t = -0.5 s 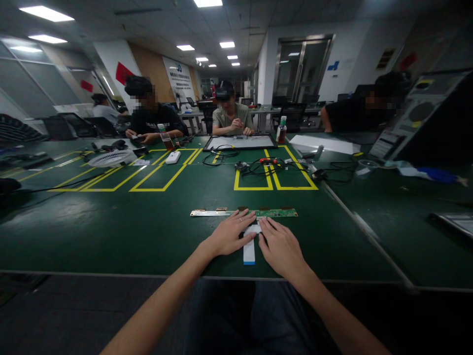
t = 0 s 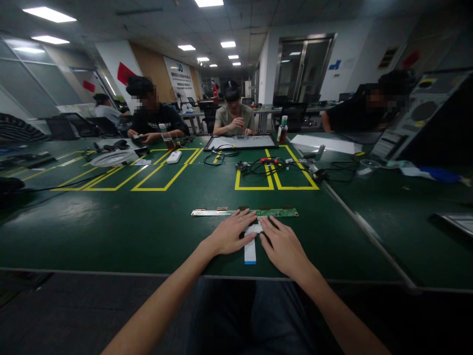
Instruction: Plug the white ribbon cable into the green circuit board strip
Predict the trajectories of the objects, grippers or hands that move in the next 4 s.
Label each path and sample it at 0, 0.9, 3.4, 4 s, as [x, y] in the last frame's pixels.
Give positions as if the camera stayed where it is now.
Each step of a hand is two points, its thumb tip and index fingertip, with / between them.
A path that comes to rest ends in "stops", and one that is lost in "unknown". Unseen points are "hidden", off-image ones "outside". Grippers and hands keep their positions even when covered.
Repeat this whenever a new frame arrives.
long green circuit board strip: [245, 213] [244, 213] [80, 236] [80, 236]
white ribbon cable with blue tip: [251, 242] [252, 240] [120, 227] [129, 226]
left hand: [256, 236]/[260, 217] [256, 236]/[265, 228] [117, 226]/[109, 224] [133, 229]/[131, 226]
right hand: [263, 235]/[258, 220] [284, 231]/[281, 218] [296, 231]/[294, 218] [296, 231]/[293, 218]

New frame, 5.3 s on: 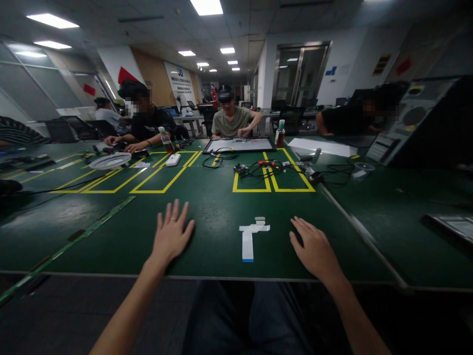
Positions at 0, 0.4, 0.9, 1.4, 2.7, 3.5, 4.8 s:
long green circuit board strip: [83, 235] [83, 235] [88, 235] [219, 208] [246, 215] stops
left hand: [193, 222]/[186, 205] [123, 227]/[106, 225] [131, 220]/[106, 222] [227, 222]/[225, 208] [255, 235]/[252, 214] [256, 237]/[257, 219] [257, 242]/[257, 220]
right hand: [293, 233]/[290, 220] [293, 233]/[290, 220] [293, 232]/[290, 220] [292, 233]/[290, 220] [263, 234]/[257, 224] stops

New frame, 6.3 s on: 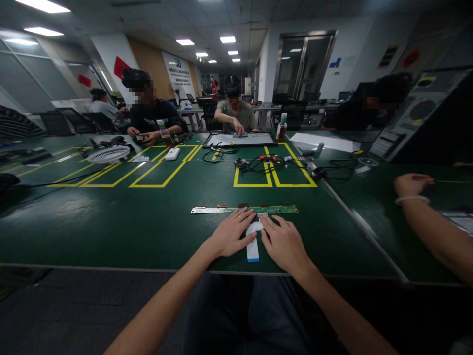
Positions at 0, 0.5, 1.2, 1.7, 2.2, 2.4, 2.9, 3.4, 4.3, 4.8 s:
long green circuit board strip: [245, 209] [245, 209] [244, 210] [243, 210] [244, 213] [244, 213] [244, 213] [220, 210] [75, 238] [78, 238]
white ribbon cable with blue tip: [253, 239] [253, 239] [253, 237] [254, 236] [255, 240] [255, 240] [256, 240] [233, 234] [106, 231] [107, 232]
left hand: [257, 235]/[258, 214] [257, 235]/[258, 215] [256, 233]/[258, 217] [255, 234]/[258, 217] [257, 235]/[261, 219] [258, 236]/[262, 224] [257, 237]/[268, 226] [232, 230]/[240, 219] [102, 229]/[108, 221] [100, 230]/[101, 221]
right hand: [264, 230]/[259, 217] [264, 230]/[259, 217] [263, 229]/[259, 216] [263, 230]/[259, 215] [264, 232]/[260, 218] [264, 231]/[259, 218] [278, 223]/[273, 212] unknown

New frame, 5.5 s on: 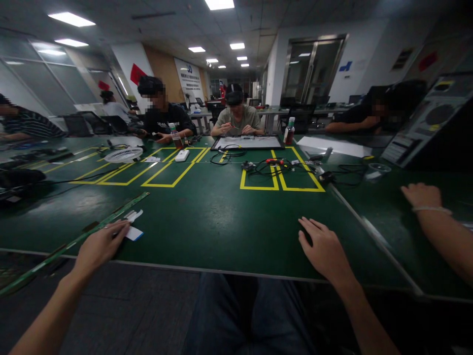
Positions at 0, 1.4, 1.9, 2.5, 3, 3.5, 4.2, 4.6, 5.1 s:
long green circuit board strip: [96, 229] [96, 229] [97, 227] [176, 207] [251, 211] [248, 214] stops
white ribbon cable with blue tip: [131, 227] [250, 243] stops
left hand: [129, 226]/[131, 224] [203, 226]/[205, 205] [114, 248]/[116, 236] [184, 218]/[181, 206] [251, 228]/[252, 211] [249, 232]/[251, 215] [254, 235]/[258, 218] [257, 239]/[262, 218] [257, 240]/[262, 218]
right hand: [301, 231]/[298, 220] [301, 231]/[297, 220] [301, 231]/[298, 220] [301, 231]/[298, 220] [301, 232]/[298, 220] [302, 231]/[298, 219] [266, 241]/[258, 228] stops

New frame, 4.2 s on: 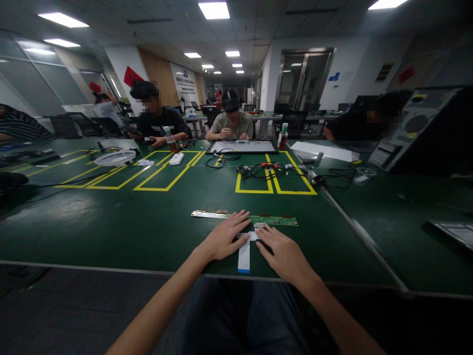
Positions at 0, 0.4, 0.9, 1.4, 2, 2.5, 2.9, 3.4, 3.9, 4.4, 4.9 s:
left hand: [249, 238]/[253, 221] [252, 242]/[256, 221] [252, 243]/[256, 221] [252, 243]/[256, 221] [251, 243]/[255, 221] [251, 241]/[256, 221] [251, 240]/[256, 222] [250, 240]/[256, 224] [250, 241]/[255, 223] [249, 246]/[261, 234] [249, 244]/[260, 235]
right hand: [260, 244]/[253, 231] [262, 242]/[254, 229] [261, 243]/[255, 230] [262, 242]/[254, 229] [263, 242]/[255, 228] [262, 242]/[256, 228] [263, 241]/[256, 226] [263, 241]/[257, 226] [262, 241]/[257, 225] [268, 240]/[264, 224] [288, 241]/[285, 227]

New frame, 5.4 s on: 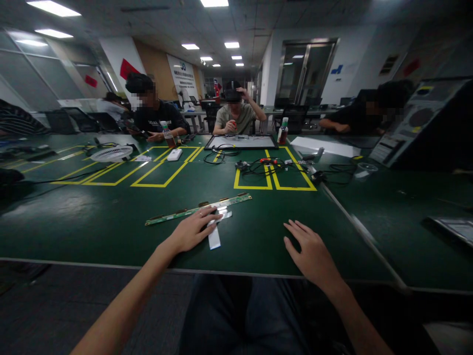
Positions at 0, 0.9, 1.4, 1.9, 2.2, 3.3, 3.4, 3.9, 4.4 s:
long green circuit board strip: [203, 208] [84, 227] [85, 226] [85, 226] [85, 226] [85, 226] [85, 226] [87, 225] [120, 217]
white ribbon cable with blue tip: [215, 229] [117, 221] [122, 222] [126, 223] [135, 224] [238, 242] stops
left hand: [215, 226]/[222, 216] [112, 218]/[109, 209] unknown

